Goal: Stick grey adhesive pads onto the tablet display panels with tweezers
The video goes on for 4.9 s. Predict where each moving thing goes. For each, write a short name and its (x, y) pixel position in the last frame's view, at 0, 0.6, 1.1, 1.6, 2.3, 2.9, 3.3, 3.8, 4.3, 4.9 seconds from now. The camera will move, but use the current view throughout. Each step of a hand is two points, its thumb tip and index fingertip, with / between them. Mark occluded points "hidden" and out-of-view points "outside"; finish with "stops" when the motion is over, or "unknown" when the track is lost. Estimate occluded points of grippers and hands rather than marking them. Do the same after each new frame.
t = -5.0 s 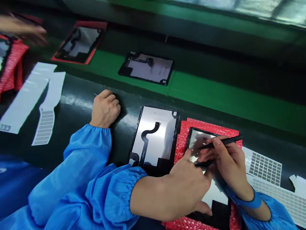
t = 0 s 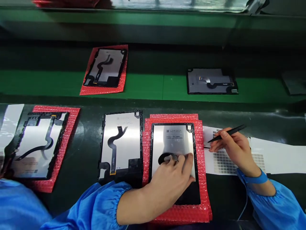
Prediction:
black tweezers: (227, 134) (213, 138) (213, 138) (211, 138) (219, 136) (240, 150) (238, 149) (232, 143) (171, 137) (171, 139)
tablet display panel: (175, 164) (174, 164) (174, 164) (174, 164) (175, 162) (173, 160) (173, 162) (173, 162) (186, 164) (188, 163)
left hand: (189, 176)/(189, 154) (188, 179)/(193, 157) (187, 179)/(193, 157) (187, 179)/(192, 157) (191, 176)/(194, 153) (191, 173)/(192, 149) (193, 174)/(192, 150) (189, 210)/(193, 173) (187, 197)/(181, 174) (180, 192)/(187, 178)
right hand: (222, 133)/(217, 137) (206, 138)/(202, 143) (207, 138)/(203, 143) (206, 138)/(203, 143) (214, 135)/(210, 140) (227, 150)/(224, 151) (226, 148)/(223, 150) (225, 139)/(221, 145) (160, 137)/(164, 142) (161, 140)/(164, 144)

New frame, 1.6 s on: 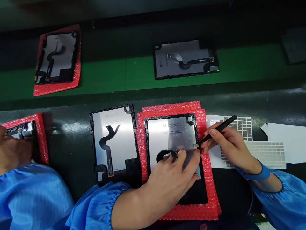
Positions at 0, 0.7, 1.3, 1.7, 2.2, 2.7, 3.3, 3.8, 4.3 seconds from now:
black tweezers: (218, 130) (229, 127) (254, 141) (252, 140) (248, 138) (166, 134) (168, 135) (169, 134) (168, 132)
tablet display panel: (175, 160) (175, 159) (174, 157) (174, 159) (175, 160) (192, 157) (195, 157) (191, 158) (187, 160)
left hand: (191, 175)/(196, 151) (195, 173)/(198, 147) (195, 170)/(195, 143) (197, 171)/(194, 144) (193, 215)/(196, 174) (192, 194)/(184, 169) (184, 190)/(191, 173) (174, 185)/(191, 166) (180, 186)/(180, 168)
right hand: (211, 131)/(207, 136) (222, 127)/(216, 132) (238, 142)/(233, 142) (237, 140)/(232, 142) (239, 134)/(231, 140) (154, 135)/(160, 139) (155, 138)/(160, 141) (156, 137)/(160, 141) (157, 133)/(162, 137)

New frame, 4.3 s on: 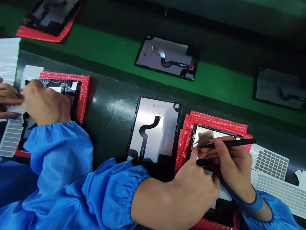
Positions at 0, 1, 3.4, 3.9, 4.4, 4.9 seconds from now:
black tweezers: (228, 144) hidden hidden outside (279, 225) (257, 200)
tablet display panel: (214, 172) (177, 116) hidden (141, 33) stops
red bubble-wrap sleeve: (214, 175) (187, 127) (143, 42) stops
tablet display panel: (167, 57) (167, 57) hidden hidden (132, 159) (153, 188)
red bubble-wrap sleeve: hidden hidden outside outside (285, 225) (213, 179)
left hand: (206, 195)/(207, 178) (216, 108)/(195, 80) unknown

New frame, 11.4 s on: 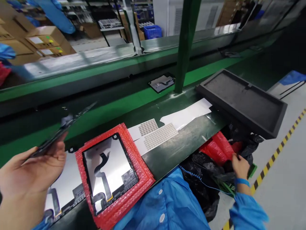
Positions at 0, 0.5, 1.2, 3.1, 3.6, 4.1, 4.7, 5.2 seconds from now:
black tweezers: hidden hidden hidden (217, 149) (202, 153) (178, 160) (136, 172) (155, 148)
tablet display panel: (65, 188) (65, 188) (65, 188) (65, 188) (41, 191) (7, 195) (51, 217) (107, 176)
tablet display panel: (61, 132) (82, 151) (110, 174) (106, 171) (106, 171) (106, 171) hidden hidden
red bubble-wrap sleeve: (219, 148) (171, 130) (124, 176) (112, 169) (112, 169) (112, 169) hidden hidden
red bubble-wrap sleeve: hidden hidden hidden (219, 146) (245, 149) (113, 153) (120, 181) (114, 178)
right hand: (225, 152)/(228, 151) (182, 169)/(174, 170) (151, 171)/(136, 179) (215, 147)/(218, 147) (266, 145)/(266, 148) (124, 200)/(122, 200) (149, 178)/(133, 197) (146, 151)/(142, 147)

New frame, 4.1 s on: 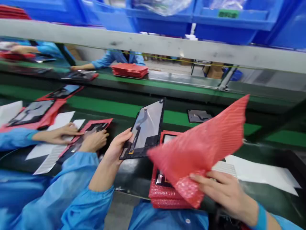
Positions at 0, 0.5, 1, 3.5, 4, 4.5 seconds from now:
black tweezers: (226, 204) (194, 176) (217, 171) outside outside (177, 194)
tablet display panel: (144, 130) (151, 157) (172, 159) (173, 156) (173, 156) hidden
tablet display panel: (200, 116) (200, 116) (200, 116) hidden (169, 99) hidden
red bubble-wrap sleeve: (201, 150) (179, 171) (176, 165) (176, 165) (176, 165) hidden
red bubble-wrap sleeve: hidden hidden hidden outside outside (178, 156)
left hand: (137, 133)/(139, 127) (138, 150)/(141, 142) (167, 157)/(163, 151) unknown
right hand: (202, 192)/(193, 189) (204, 192)/(185, 193) (208, 167)/(202, 160) outside (287, 211)/(288, 208) (178, 186)/(171, 184)

